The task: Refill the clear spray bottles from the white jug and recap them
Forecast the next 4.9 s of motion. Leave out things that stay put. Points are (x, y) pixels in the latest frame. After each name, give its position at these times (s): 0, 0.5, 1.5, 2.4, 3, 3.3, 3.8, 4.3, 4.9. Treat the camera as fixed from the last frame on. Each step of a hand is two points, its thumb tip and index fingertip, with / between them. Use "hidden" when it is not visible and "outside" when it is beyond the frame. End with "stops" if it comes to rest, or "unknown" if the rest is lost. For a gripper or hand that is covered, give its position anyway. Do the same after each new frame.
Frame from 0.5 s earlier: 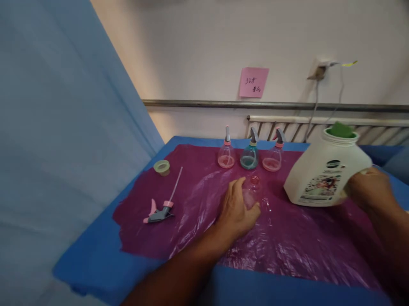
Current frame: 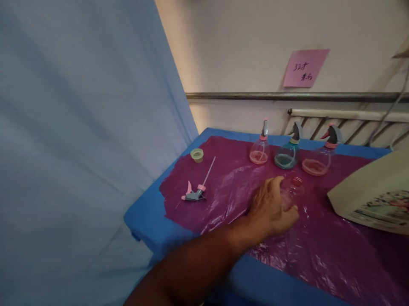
clear pink spray bottle: (291, 193) (291, 190) (280, 193) (286, 190) (285, 190) (284, 194) (287, 192) stops
grey and pink spray head: (194, 195) (188, 198) (258, 126) (306, 161) (299, 161) (299, 166) stops
left hand: (296, 210)/(282, 177) (284, 196)/(282, 182) (288, 196)/(282, 178) (288, 200)/(280, 172) (287, 199)/(285, 171) (289, 201)/(283, 168) (289, 199)/(288, 168) stops

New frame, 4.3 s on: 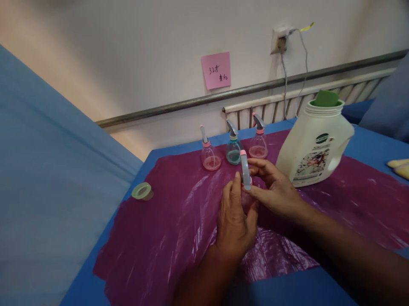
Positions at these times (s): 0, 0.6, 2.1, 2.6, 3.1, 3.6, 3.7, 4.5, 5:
clear pink spray bottle: (247, 199) (248, 198) (245, 197) (239, 194) (237, 192) (237, 189) (236, 189) (241, 194) (246, 197)
grey and pink spray head: (245, 170) (247, 170) (246, 168) (237, 165) (236, 166) (235, 166) (234, 166) (238, 166) (240, 165)
left hand: (252, 204)/(237, 175) (254, 204)/(238, 174) (251, 198)/(231, 172) (244, 195)/(225, 173) (239, 194)/(229, 177) (238, 196)/(226, 176) (237, 195)/(225, 176) (241, 199)/(226, 173) (227, 202)/(214, 173)
right hand: (244, 187)/(245, 163) (245, 186)/(246, 160) (243, 185)/(244, 176) (245, 188)/(240, 175) (243, 186)/(236, 176) (244, 189)/(233, 176) (244, 189)/(233, 176) (247, 190)/(237, 174) (259, 190)/(258, 158)

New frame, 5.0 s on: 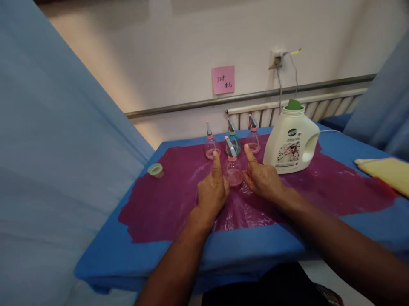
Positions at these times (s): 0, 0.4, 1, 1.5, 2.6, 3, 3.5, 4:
left hand: (221, 180)/(212, 155) (220, 180)/(216, 155) (222, 182)/(216, 156) (192, 221)/(192, 235) (194, 221)/(191, 239) (194, 219)/(190, 231) stops
right hand: (246, 172)/(246, 146) (248, 174)/(248, 148) (247, 173)/(244, 150) (302, 200)/(296, 198) (315, 199)/(309, 193) (301, 187)/(310, 172) (371, 181)/(385, 176) (385, 178)/(380, 170)

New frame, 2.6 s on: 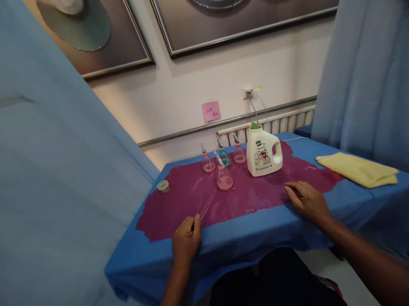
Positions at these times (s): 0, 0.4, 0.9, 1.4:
right hand: (286, 189)/(284, 186) (279, 183)/(285, 171) (326, 170)/(338, 166) (336, 167)/(334, 162)

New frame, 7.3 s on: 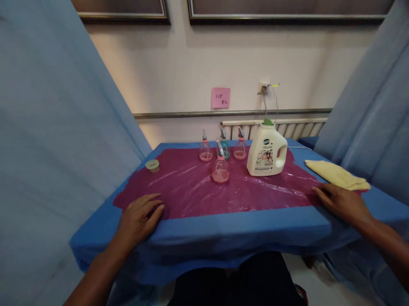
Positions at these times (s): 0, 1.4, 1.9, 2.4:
left hand: (163, 204)/(164, 202) (177, 234)/(173, 217) (152, 213)/(159, 205) (174, 198)/(171, 191)
right hand: (312, 188)/(315, 193) (300, 227)/(291, 211) (309, 201)/(306, 191) (302, 188)/(301, 180)

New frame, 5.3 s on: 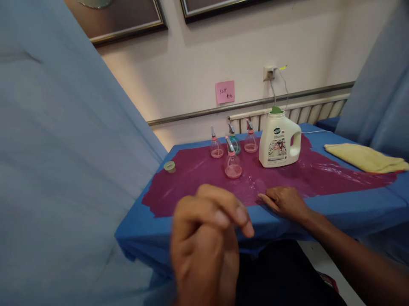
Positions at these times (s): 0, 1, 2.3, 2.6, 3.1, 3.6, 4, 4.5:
left hand: (223, 219)/(235, 216) (252, 203)/(250, 209) (249, 203)/(248, 210) stops

